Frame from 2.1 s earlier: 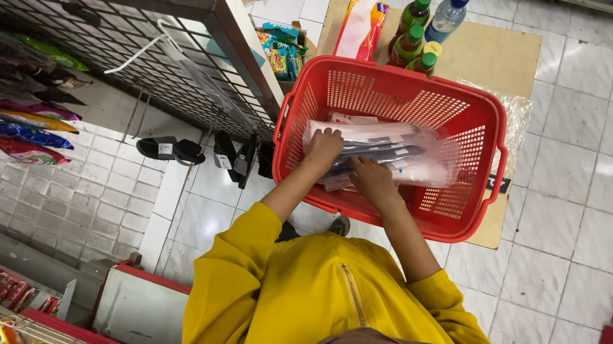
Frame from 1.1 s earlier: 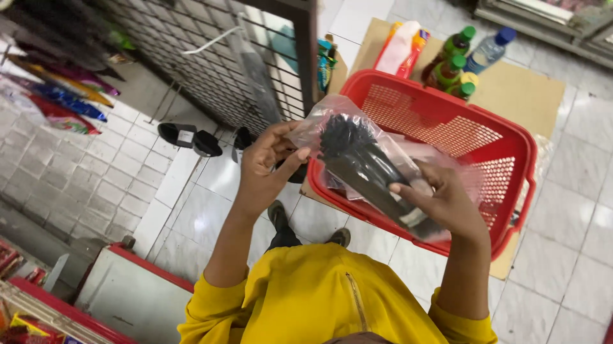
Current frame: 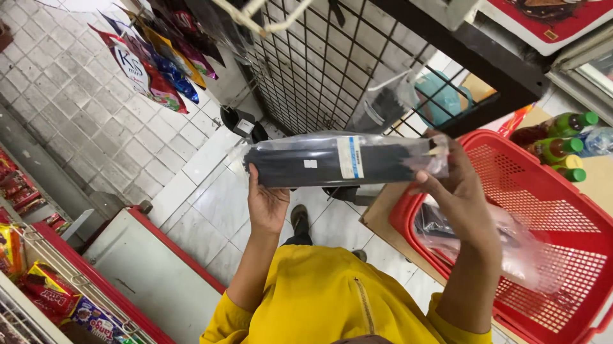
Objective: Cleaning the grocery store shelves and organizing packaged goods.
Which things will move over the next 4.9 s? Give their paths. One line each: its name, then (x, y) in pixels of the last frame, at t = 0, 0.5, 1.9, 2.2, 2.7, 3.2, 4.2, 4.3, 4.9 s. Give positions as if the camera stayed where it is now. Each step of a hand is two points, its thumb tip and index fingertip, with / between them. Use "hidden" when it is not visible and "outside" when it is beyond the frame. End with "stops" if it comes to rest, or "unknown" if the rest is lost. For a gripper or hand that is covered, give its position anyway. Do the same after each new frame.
bag of black cable ties: (340, 161) (336, 144) (378, 117) (384, 122) (379, 107) stops
bag of black cable ties: (469, 234) (469, 234) (469, 234) (469, 234) (469, 234) (496, 224) (542, 235) (556, 231) (581, 215)
left hand: (251, 170)/(261, 161) (265, 157)/(298, 167) (374, 62)/(378, 66) (387, 60)/(391, 63) (381, 73)/(383, 50) (448, 205)/(457, 202) (495, 220)/(512, 212) (498, 214)/(509, 207) (452, 229)/(450, 212)
right hand: (420, 174)/(431, 134) (382, 123)/(378, 112) (400, 83)/(402, 75) (420, 76)/(410, 82) (419, 111)/(440, 92) (450, 232)/(451, 214) (581, 225)/(604, 211) outside outside

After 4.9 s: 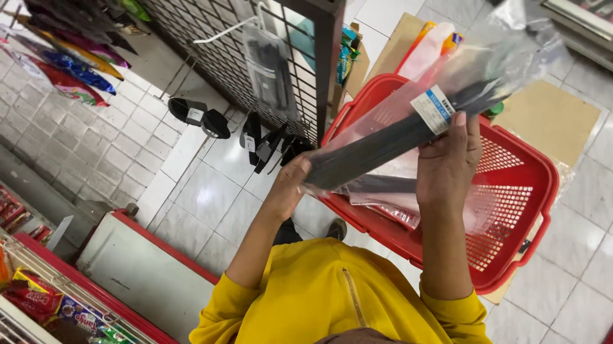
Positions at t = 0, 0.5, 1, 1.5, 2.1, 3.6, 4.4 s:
bag of black cable ties: (417, 129) (392, 108) (361, 107) (223, 81) (234, 83) (261, 63) (261, 63)
slim bag of black cable ties: (393, 185) (393, 185) (393, 185) (393, 185) (393, 185) (393, 185) (412, 177)
left hand: (312, 168)/(322, 155) (324, 192)/(326, 181) (290, 201)/(296, 186) (193, 168)/(168, 133) (157, 26)/(163, 21) (251, 88)/(230, 56) (354, 176)/(357, 155)
right hand: (464, 116)/(455, 100) (436, 66)/(419, 69) (381, 61)/(372, 68) (233, 71)/(230, 73) (225, 88)/(221, 84) (282, 96)/(277, 77) (368, 179)/(366, 176)

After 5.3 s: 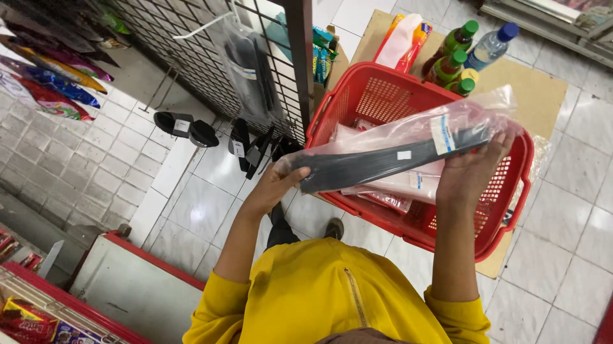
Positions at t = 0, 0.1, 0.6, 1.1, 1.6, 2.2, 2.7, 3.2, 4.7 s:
slim bag of black cable ties: (397, 156) (388, 151) (307, 138) (225, 103) (233, 74) (255, 68) (243, 68) stops
bag of white cable ties: (397, 180) (397, 180) (397, 180) (397, 180) (397, 180) (397, 180) (397, 180) (406, 164) (375, 118)
left hand: (306, 172)/(313, 158) (291, 179)/(298, 164) (209, 159)/(219, 143) (145, 69)/(155, 63) (136, 18)/(150, 24) (187, 15)/(186, 4) (271, 101)/(268, 88) (366, 147)/(376, 133) (318, 165)/(313, 154)
right hand: (492, 137)/(510, 123) (481, 129)/(508, 116) (328, 116)/(328, 100) (189, 85)/(187, 76) (163, 17)/(165, 37) (204, 28)/(206, 19) (335, 107)/(335, 95) (387, 162)/(386, 147) (409, 115)/(398, 99)

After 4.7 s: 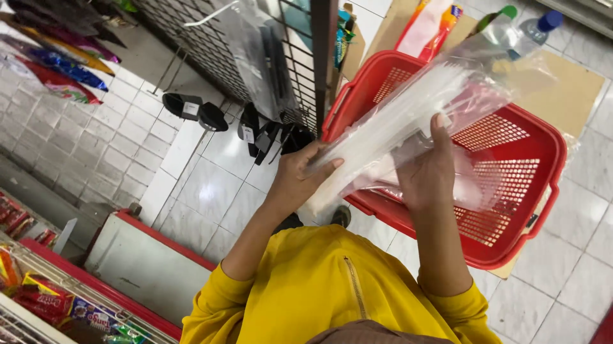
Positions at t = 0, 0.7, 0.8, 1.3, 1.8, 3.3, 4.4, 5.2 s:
bag of white cable ties: (402, 119) (303, 137) (291, 147) (231, 124) (200, 69) (215, 26) (205, 22) (190, 10)
left hand: (341, 167)/(336, 155) (243, 178)/(257, 179) (240, 172)/(259, 174) (231, 149)/(236, 137) (216, 100)/(215, 95) (212, 25)/(208, 12) (192, 5)/outside (189, 9)/(205, 1)
right hand: (442, 119)/(429, 101) (354, 70)/(352, 56) (327, 81)/(314, 57) (230, 88)/(229, 24) (191, 26)/(201, 30) (238, 33)/(246, 16) (238, 26)/(250, 11) (209, 11)/outside

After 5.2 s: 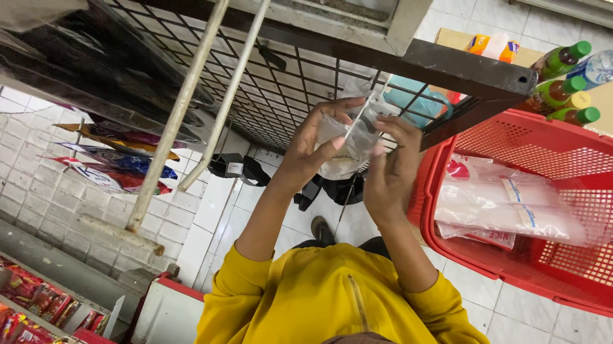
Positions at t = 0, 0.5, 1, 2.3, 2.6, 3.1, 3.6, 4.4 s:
left hand: (346, 144)/(352, 126) (347, 143)/(351, 112) (349, 143)/(356, 123) (331, 148)/(324, 118) (328, 140)/(325, 132) (324, 130)/(319, 122) (327, 132)/(323, 132) (335, 146)/(310, 129)
right hand: (375, 147)/(377, 125) (350, 129)/(349, 118) (353, 130)/(350, 127) (354, 143)/(374, 125) (371, 150)/(384, 133) (363, 148)/(371, 145) (375, 148)/(369, 140) (376, 160)/(389, 145)

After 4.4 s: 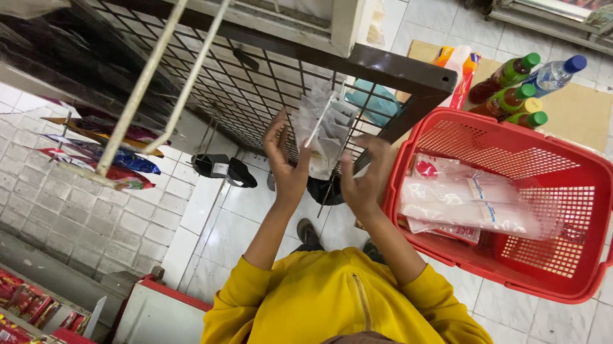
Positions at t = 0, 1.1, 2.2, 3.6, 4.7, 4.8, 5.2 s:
bag of white cable ties: (469, 191) (468, 198) (507, 199) (313, 157) (308, 147) stops
left hand: (307, 139)/(284, 123) (422, 198)/(426, 185) (478, 244)/(492, 220) (290, 159)/(296, 155) (308, 175)/(295, 163) (339, 191)/(326, 183) (455, 224)/(462, 206)
right hand: (341, 151)/(352, 138) (434, 206)/(433, 190) (562, 199)/(519, 196) (315, 165)/(315, 161) (394, 168)/(388, 162) (430, 177)/(423, 170) (486, 221)/(483, 206)

